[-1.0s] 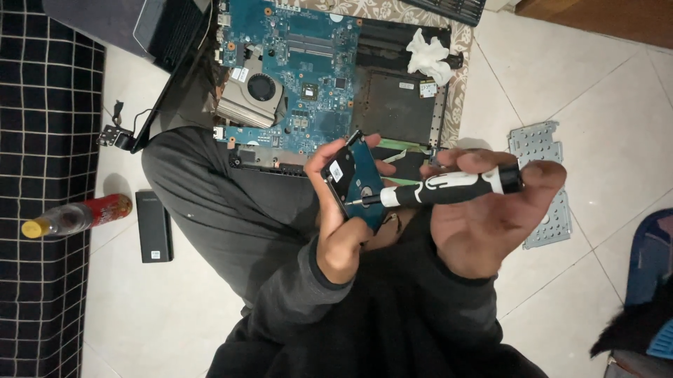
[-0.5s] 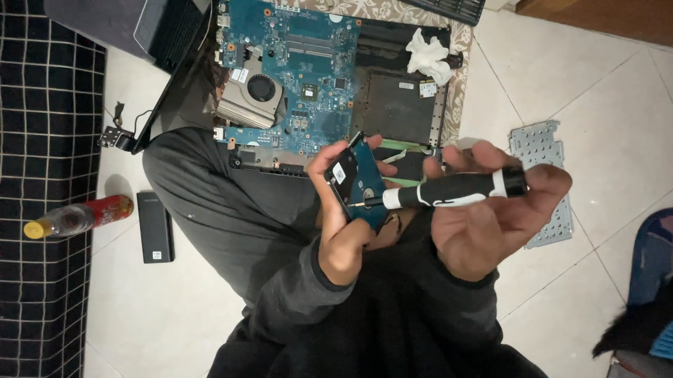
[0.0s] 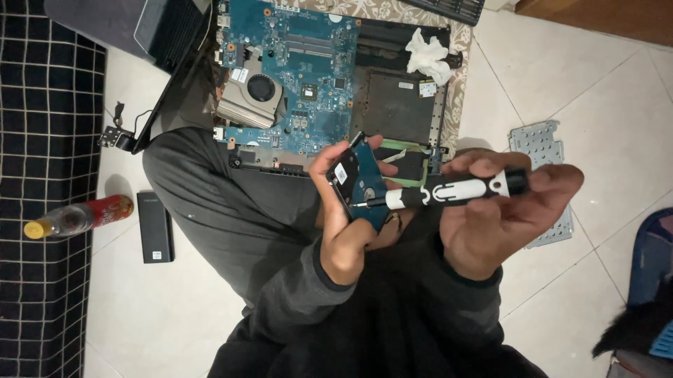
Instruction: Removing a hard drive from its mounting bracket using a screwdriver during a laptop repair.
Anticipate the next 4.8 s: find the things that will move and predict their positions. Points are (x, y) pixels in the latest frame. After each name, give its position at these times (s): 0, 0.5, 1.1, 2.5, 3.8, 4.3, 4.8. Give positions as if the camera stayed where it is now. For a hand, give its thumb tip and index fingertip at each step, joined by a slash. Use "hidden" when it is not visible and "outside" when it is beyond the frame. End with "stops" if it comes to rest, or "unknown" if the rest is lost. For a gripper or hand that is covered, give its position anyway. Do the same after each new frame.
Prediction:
hard drive with blue circuit board: (360, 186) (359, 185) (358, 183) (333, 212) (349, 232) (352, 221) (334, 199)
black and white screwdriver: (447, 192) (446, 186) (443, 186) (440, 184) (449, 205) (428, 203) (431, 137)
left hand: (367, 238)/(350, 144) (365, 237)/(347, 141) (360, 235)/(346, 139) (330, 232)/(366, 160) (339, 251)/(398, 205) (346, 245)/(386, 187) (325, 187)/(355, 151)
right hand: (473, 200)/(536, 181) (464, 192)/(534, 170) (478, 197)/(528, 165) (479, 195)/(488, 179) (455, 208)/(449, 190) (392, 191)/(398, 187) (411, 128)/(406, 127)

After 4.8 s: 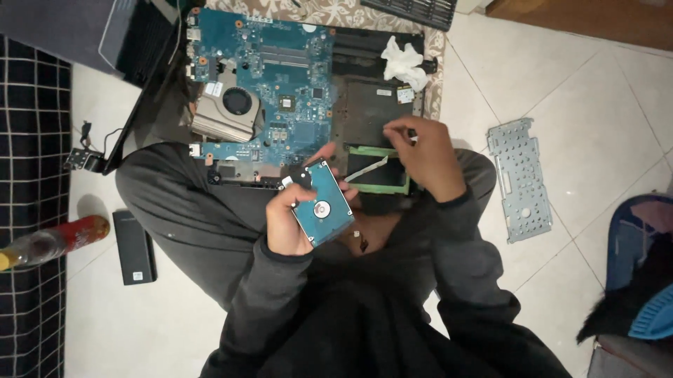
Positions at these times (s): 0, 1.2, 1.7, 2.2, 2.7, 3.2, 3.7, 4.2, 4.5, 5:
hard drive with blue circuit board: (319, 204) (321, 200) (334, 213) (319, 216) (313, 224) (309, 227) (311, 227) (311, 225) (306, 213) (317, 210)
black and white screwdriver: (412, 136) (428, 147) (448, 200) (414, 210) (383, 234) (381, 245) (375, 243) (374, 245) (371, 240) (374, 233)
left hand: (309, 192)/(337, 154) (325, 194)/(314, 143) (319, 238)/(331, 155) (314, 232)/(321, 161) (298, 214)/(314, 154) (295, 216)/(315, 162) (302, 221)/(321, 169) (306, 223)/(321, 171) (314, 217)/(324, 170) (323, 219)/(334, 171)
right hand: (392, 128)/(388, 127) (419, 133)/(420, 119) (474, 185)/(492, 157) (415, 235)/(451, 234) (381, 253)/(377, 218) (376, 262)/(373, 232) (367, 260)/(364, 229) (369, 264)/(366, 231) (373, 260)/(364, 225) (386, 247)/(363, 212)

